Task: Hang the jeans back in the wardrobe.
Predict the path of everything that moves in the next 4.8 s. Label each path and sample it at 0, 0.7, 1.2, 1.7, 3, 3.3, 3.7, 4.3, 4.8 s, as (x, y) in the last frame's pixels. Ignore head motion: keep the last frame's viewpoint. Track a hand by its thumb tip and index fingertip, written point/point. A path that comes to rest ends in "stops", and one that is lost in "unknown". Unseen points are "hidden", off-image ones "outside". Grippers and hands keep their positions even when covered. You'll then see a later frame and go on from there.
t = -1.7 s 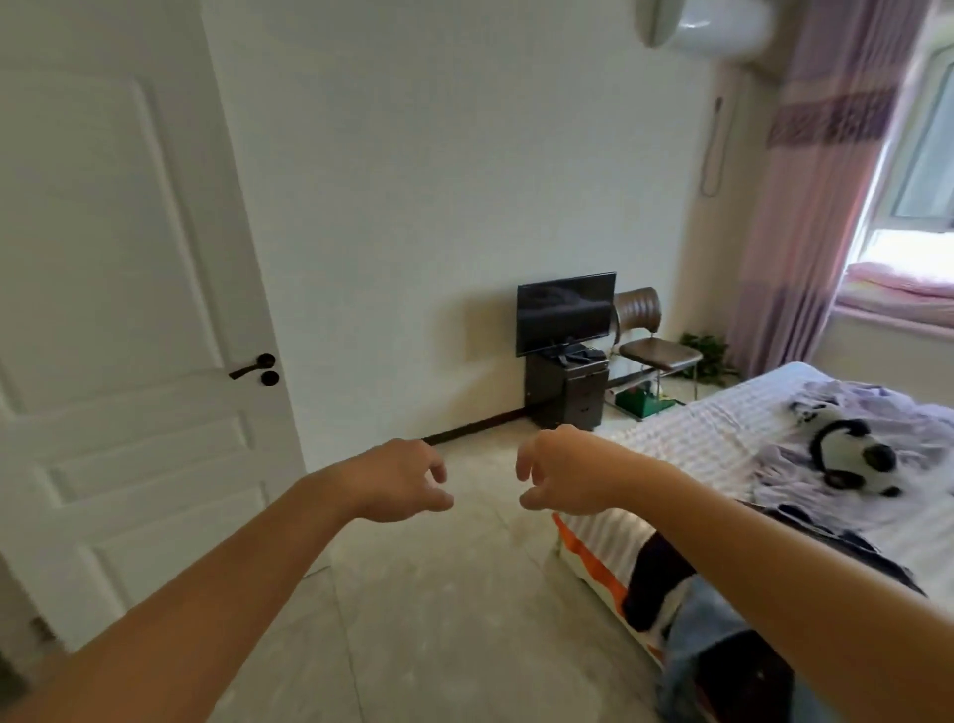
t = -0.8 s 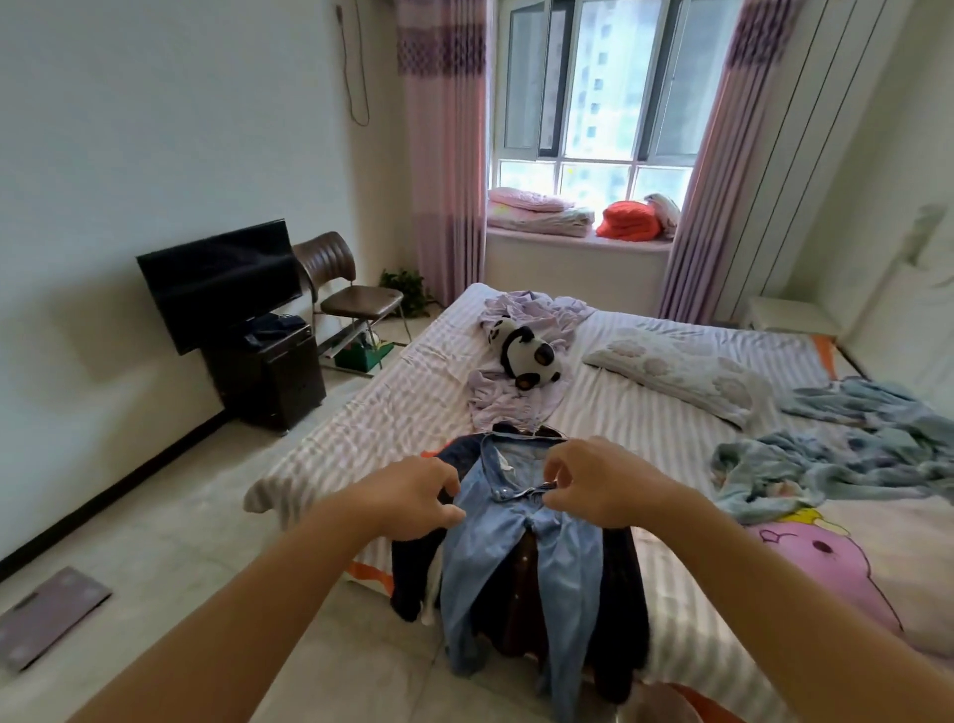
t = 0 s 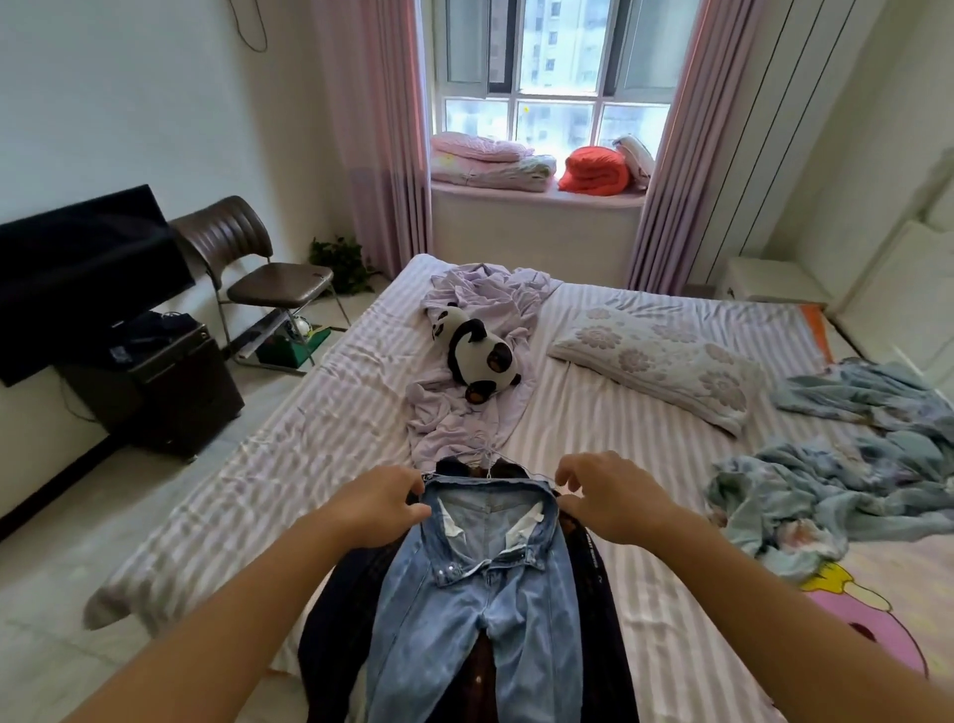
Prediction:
blue jeans: (480, 596) (480, 596) (480, 596) (488, 585) (479, 535) (452, 531) (376, 530) (320, 500) (308, 472)
gray wire hanger with small hooks: (489, 473) (489, 473) (489, 473) (487, 472) (487, 437) (472, 420) (430, 393) (390, 296) (382, 242)
left hand: (430, 506)/(415, 500) (443, 431)/(437, 425) (443, 456)/(438, 450) (446, 470)/(438, 458) (415, 431)/(404, 412) (411, 428)/(418, 430) (360, 432)/(361, 434) (288, 352)/(286, 354) (282, 308)/(280, 311)
right hand: (555, 492)/(557, 481) (542, 433)/(543, 427) (531, 456)/(532, 449) (523, 466)/(526, 465) (540, 402)/(551, 421) (532, 379)/(546, 401) (503, 355)/(512, 377) (485, 347)/(476, 362) (353, 395)/(349, 415)

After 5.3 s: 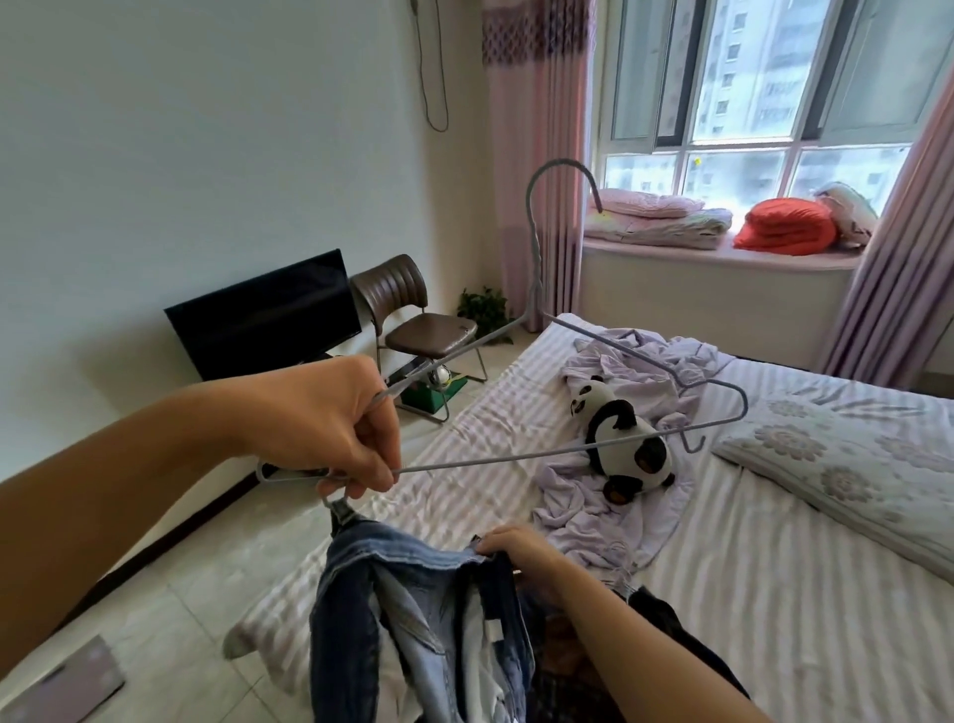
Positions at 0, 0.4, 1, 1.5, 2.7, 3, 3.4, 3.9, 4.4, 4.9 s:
blue jeans: (420, 626) (421, 618) (458, 613) (484, 611) (481, 622) (479, 627) (411, 661) outside hidden hidden
gray wire hanger with small hooks: (529, 365) (478, 350) (492, 377) (505, 379) (515, 388) (519, 390) (450, 401) (99, 490) hidden hidden
left hand: (397, 482)/(392, 487) (366, 470)/(357, 475) (367, 478)/(359, 484) (374, 491)/(363, 501) (373, 489)/(364, 501) (381, 487)/(376, 496) (292, 533)/(292, 526) outside unknown
right hand: (474, 552)/(478, 554) (520, 521)/(522, 531) (624, 481)/(615, 480) (665, 463)/(659, 457) (658, 466)/(659, 452) (635, 475)/(639, 457) (606, 399)/(606, 375) (308, 476)/(289, 508) outside unknown

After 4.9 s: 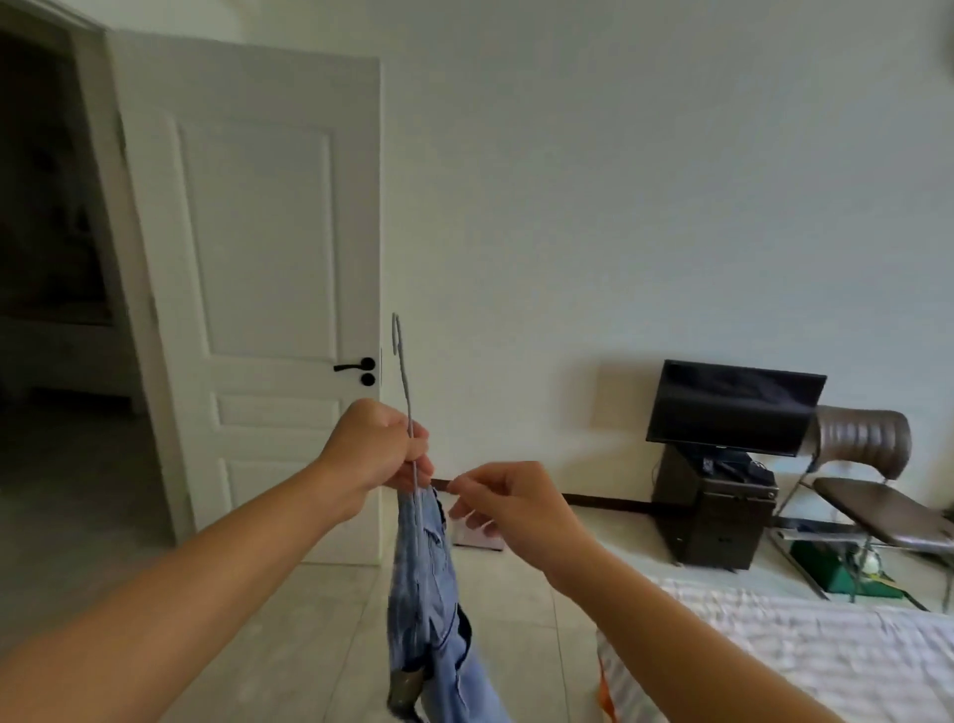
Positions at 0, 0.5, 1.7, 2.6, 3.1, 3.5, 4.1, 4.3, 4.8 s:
blue jeans: (432, 619) (43, 681) outside outside outside outside outside outside outside
gray wire hanger with small hooks: (411, 440) (9, 428) hidden hidden hidden hidden hidden hidden hidden
left hand: (415, 446)/(423, 447) outside unknown
right hand: (459, 486)/(448, 496) (171, 431)/(164, 429) unknown

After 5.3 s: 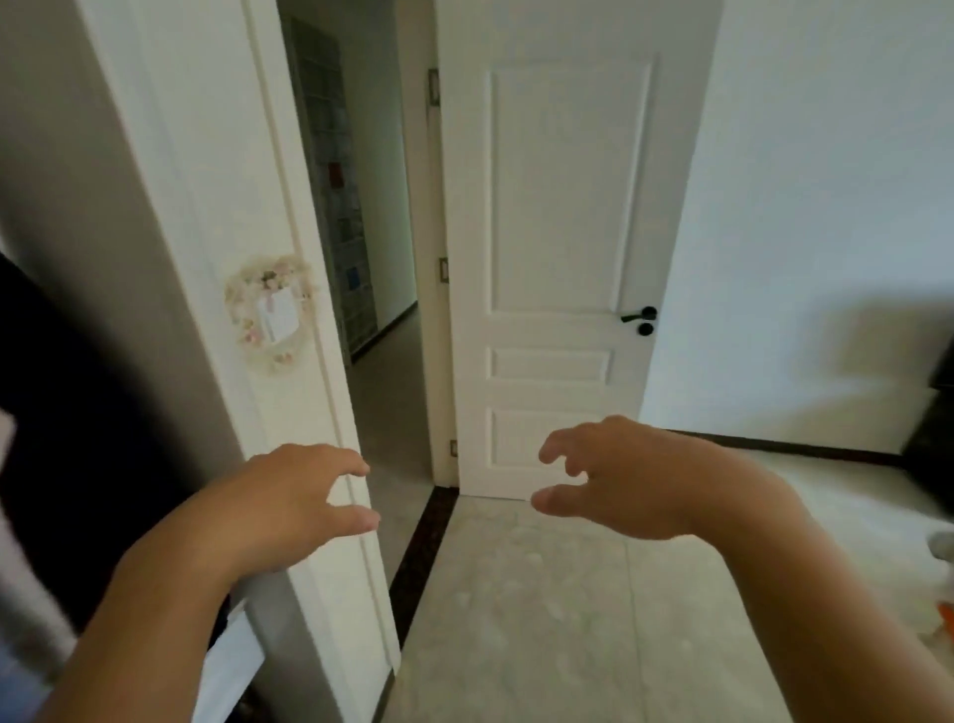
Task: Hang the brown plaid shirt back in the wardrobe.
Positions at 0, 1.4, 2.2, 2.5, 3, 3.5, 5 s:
left hand: (388, 506)/(382, 456) outside outside outside outside outside outside
right hand: (525, 492)/(528, 444) outside outside outside outside outside outside

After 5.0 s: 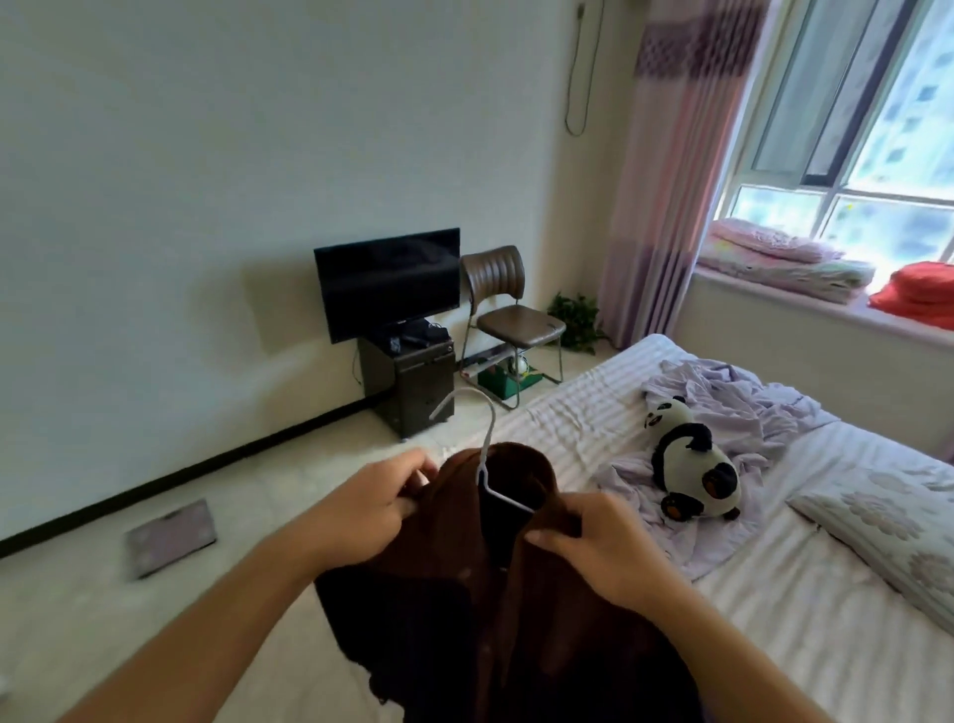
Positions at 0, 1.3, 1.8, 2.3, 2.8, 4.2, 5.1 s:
brown plaid shirt on a hanger: (499, 604) outside hidden hidden hidden hidden hidden

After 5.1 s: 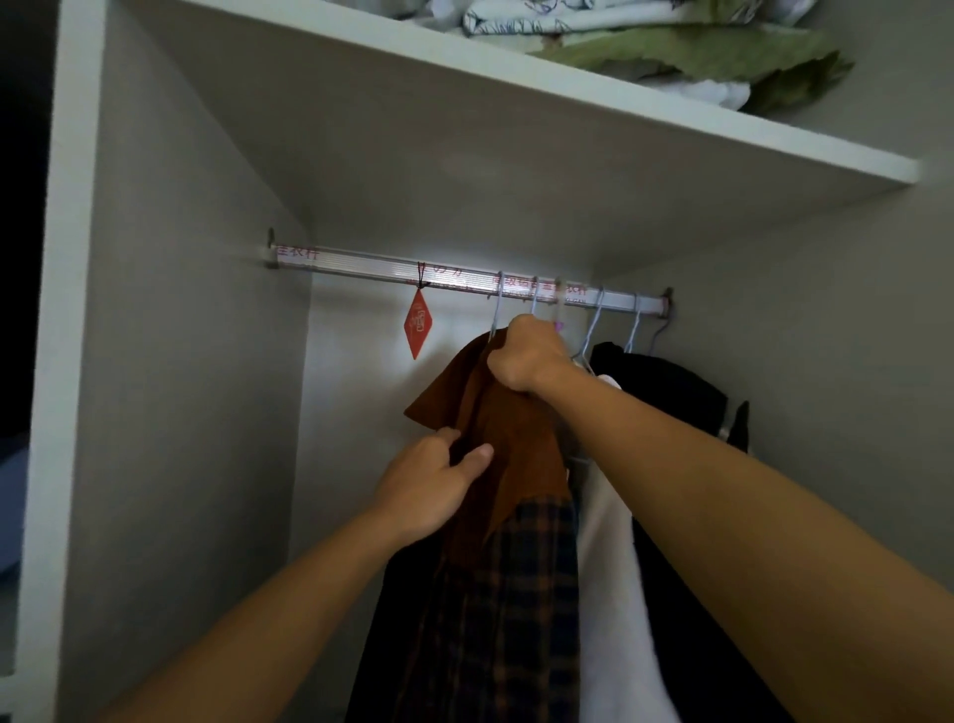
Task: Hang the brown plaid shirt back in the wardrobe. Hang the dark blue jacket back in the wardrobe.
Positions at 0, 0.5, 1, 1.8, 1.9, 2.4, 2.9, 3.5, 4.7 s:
brown plaid shirt on a hanger: (492, 544) (480, 594) outside hidden hidden hidden hidden hidden hidden
left hand: (489, 441)/(460, 419) (459, 436)/(439, 406) outside/(552, 716) unknown
right hand: (503, 355)/(506, 362) (503, 393)/(542, 402) outside unknown

